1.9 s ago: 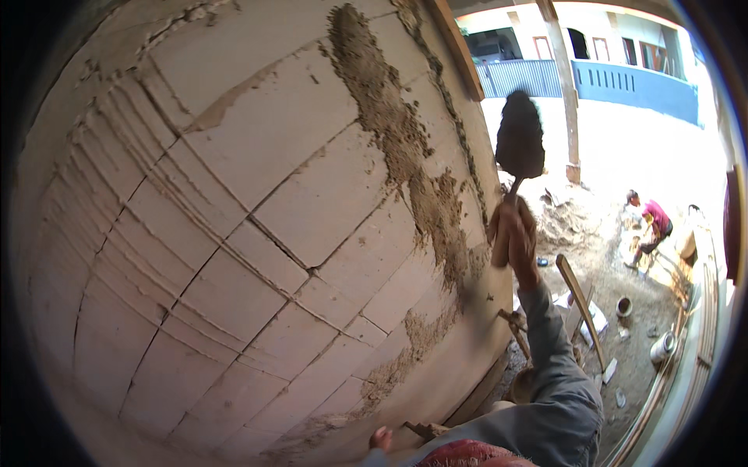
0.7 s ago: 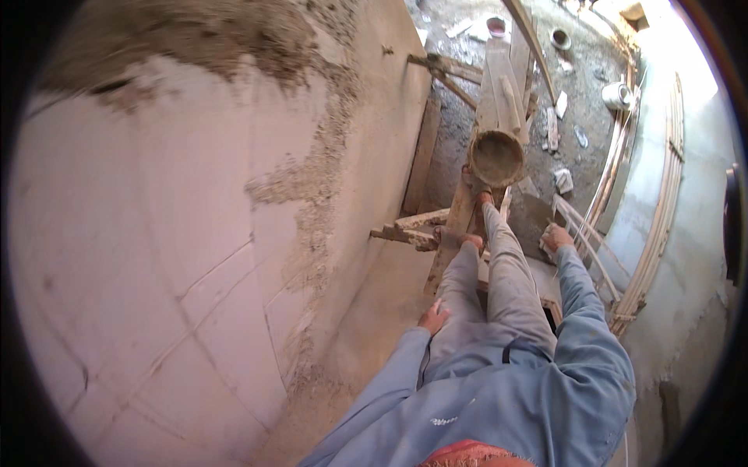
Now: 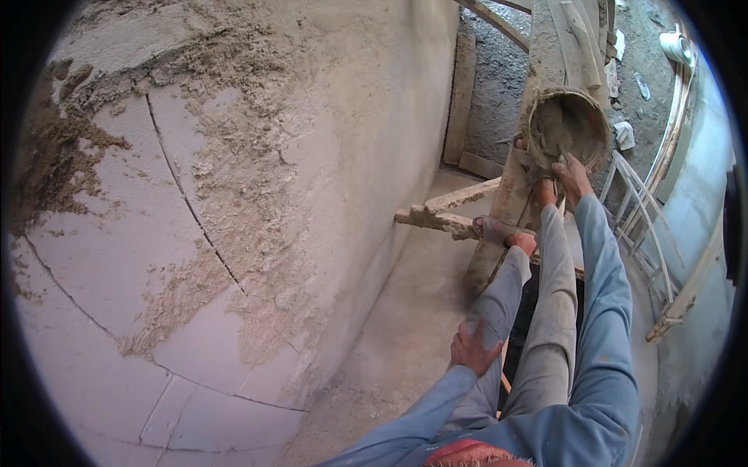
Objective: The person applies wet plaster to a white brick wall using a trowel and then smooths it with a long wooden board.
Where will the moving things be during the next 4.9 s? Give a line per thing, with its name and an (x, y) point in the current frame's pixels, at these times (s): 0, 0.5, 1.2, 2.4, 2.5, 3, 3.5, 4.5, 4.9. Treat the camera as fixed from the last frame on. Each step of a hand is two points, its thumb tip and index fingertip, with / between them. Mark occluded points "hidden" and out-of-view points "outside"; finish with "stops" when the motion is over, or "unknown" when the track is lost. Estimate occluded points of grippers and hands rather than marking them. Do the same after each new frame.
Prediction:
metal trowel with wooden handle: (559, 134) (591, 155) hidden hidden hidden outside (616, 307) (620, 318) (635, 298)
left hand: (502, 343)/(485, 318) (501, 335)/(484, 308) outside/(156, 466) outside outside (219, 465)/(199, 454) (488, 336)/(481, 340) (544, 140)/(526, 126) (551, 161)/(539, 134)
right hand: (562, 162)/(564, 156) (589, 197)/(590, 204) outside unknown

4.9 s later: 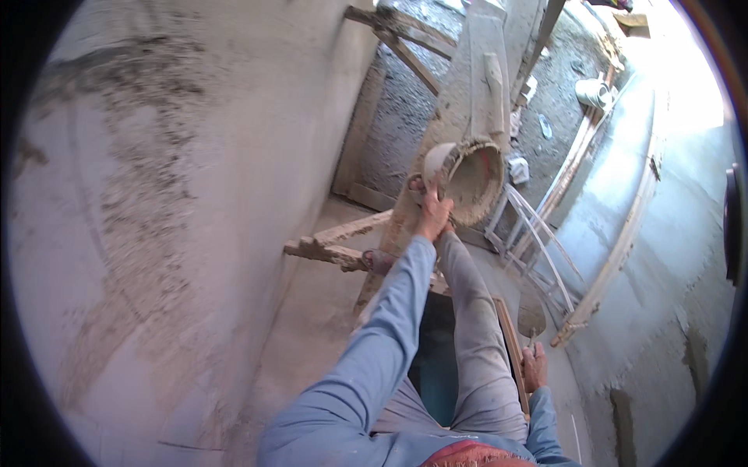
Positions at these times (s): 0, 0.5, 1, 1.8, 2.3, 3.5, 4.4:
metal trowel with wooden handle: (532, 318) (418, 260) (341, 436) hidden hidden hidden outside
round mortar bucket: (465, 181) (380, 436) hidden outside outside hidden hidden
left hand: (449, 201)/(440, 176) (357, 348)/(338, 303) (315, 466)/(274, 430) (269, 456)/(241, 438) outside/(253, 451) outside/(221, 447) outside
right hand: (526, 348)/(527, 352) (448, 304)/(459, 292) (408, 461)/(423, 435) unknown

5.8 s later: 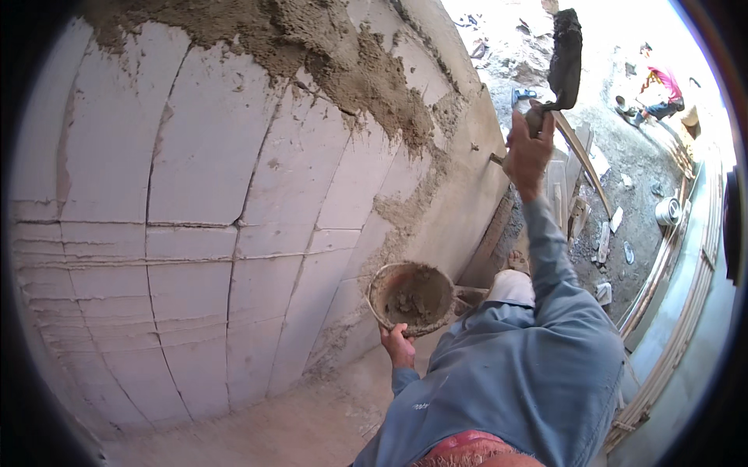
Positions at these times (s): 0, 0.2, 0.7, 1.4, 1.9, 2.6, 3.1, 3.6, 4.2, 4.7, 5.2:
metal trowel with wooden handle: (565, 72) (387, 103) (429, 276) (433, 276) outside (384, 295) (412, 296) (322, 118) hidden (391, 273) (450, 274)
round mortar bucket: (411, 298) (404, 309) (410, 293) (425, 267) (395, 321) (385, 320) (406, 274) (406, 270) (404, 342) (407, 303) (410, 293)
left hand: (406, 329)/(390, 312) (400, 337)/(382, 319) (402, 327)/(385, 307) (413, 304)/(400, 285) (394, 348)/(384, 338) (379, 347)/(366, 335) (401, 301)/(383, 282) (413, 295)/(402, 287) (421, 323)/(406, 323) (415, 322)/(399, 319) (429, 302)/(401, 300)
right hand: (518, 111)/(528, 107) (394, 151)/(398, 142) (458, 297)/(455, 286) (456, 294)/(457, 294) (439, 120)/(446, 94) (416, 304)/(414, 295) (434, 310)/(439, 307) (387, 153)/(381, 162) unknown

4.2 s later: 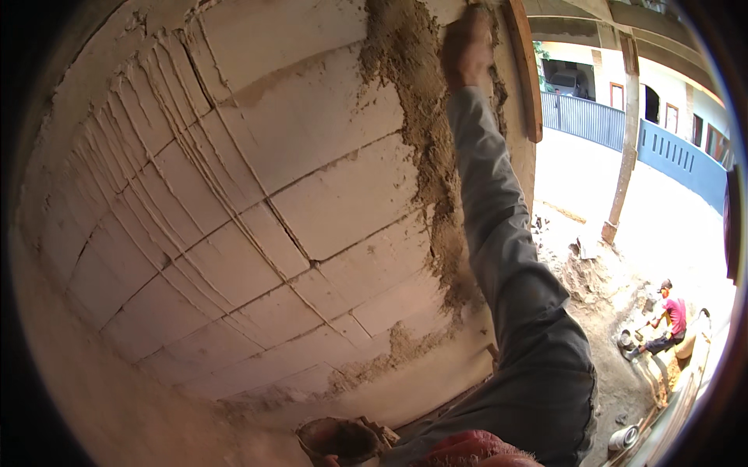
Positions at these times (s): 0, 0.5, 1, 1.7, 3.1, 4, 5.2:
metal trowel with wooden handle: (477, 14) (374, 383) (413, 411) (343, 429) (330, 450) (339, 446) (211, 367)
round mortar bucket: (340, 442) (368, 413) (376, 407) (341, 451) outside (319, 437) outside
left hand: (365, 435)/(352, 429) (366, 430)/(352, 421) (387, 421)/(366, 408) outside outside (335, 461)/(312, 457) outside
right hand: (464, 35)/(480, 30) (411, 381)/(407, 372) (431, 418)/(422, 413) (373, 425)/(373, 418) (343, 433)/(344, 433) (361, 446)/(357, 442) (241, 360)/(245, 361)

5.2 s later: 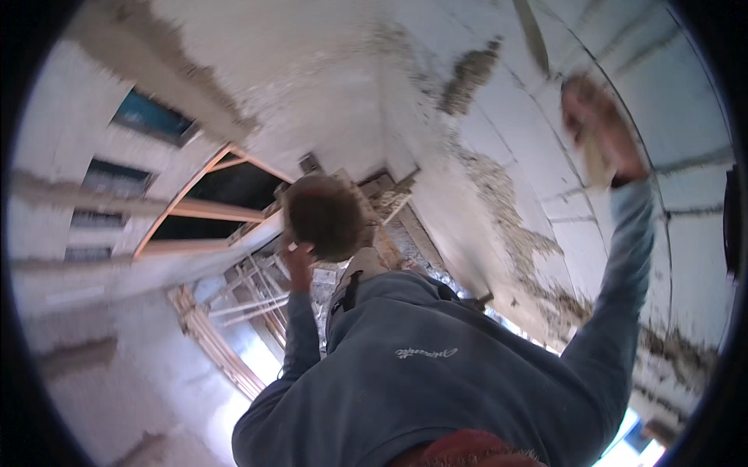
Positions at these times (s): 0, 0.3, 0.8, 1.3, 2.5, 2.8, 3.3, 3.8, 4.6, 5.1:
metal trowel with wooden handle: (535, 44) (416, 197) (419, 137) (427, 159) (338, 129) (645, 96) (408, 210) (463, 166) (419, 192) (428, 139)
round mortar bucket: (324, 217) (391, 181) (404, 157) (392, 153) (320, 216) (298, 249) (370, 187) (434, 178) (428, 175) (375, 179)
left hand: (311, 245)/(299, 230) (371, 210)/(353, 179) (377, 188)/(361, 148) (370, 187)/(358, 149) (310, 248)/(298, 233) (293, 263)/(278, 250) (348, 224)/(338, 197) (401, 206)/(395, 164) (402, 208)/(399, 168) (359, 216)/(352, 203)
right hand: (571, 106)/(562, 104) (437, 222)/(435, 217) (459, 175)/(455, 158) (449, 180)/(449, 168) (418, 170)/(424, 163) (613, 35)/(599, 19) (439, 226)/(438, 224) (481, 195)/(480, 183) (430, 229)/(438, 201) (463, 182)/(474, 167)

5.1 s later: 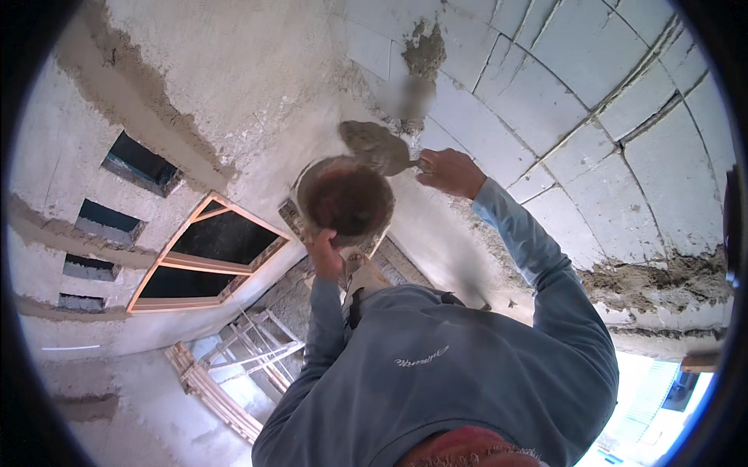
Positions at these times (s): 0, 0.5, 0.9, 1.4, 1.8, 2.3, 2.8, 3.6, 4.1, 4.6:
metal trowel with wooden handle: (381, 149) (575, 40) (440, 137) (434, 186) (409, 148) (423, 131) (392, 176) (266, 86) (620, 19) (424, 166)
round mortar bucket: (344, 201) (309, 267) (351, 215) (433, 155) (408, 144) (385, 146) (399, 151) (303, 236) (319, 230) (397, 159)
left hand: (334, 238)/(326, 226) (304, 292)/(288, 276) (333, 248)/(321, 227) (392, 183)/(392, 152) (374, 175)/(359, 132) (363, 184)/(351, 143) (379, 195)/(359, 157) (301, 271)/(286, 257) (308, 267)/(295, 251) (360, 199)/(349, 163)
right hand: (419, 179)/(427, 166) outside (476, 169)/(464, 168) (455, 204)/(438, 186) (454, 176)/(445, 167) (450, 160)/(450, 148) (411, 204)/(409, 184) (375, 117)/(374, 112) outside (436, 192)/(435, 179)

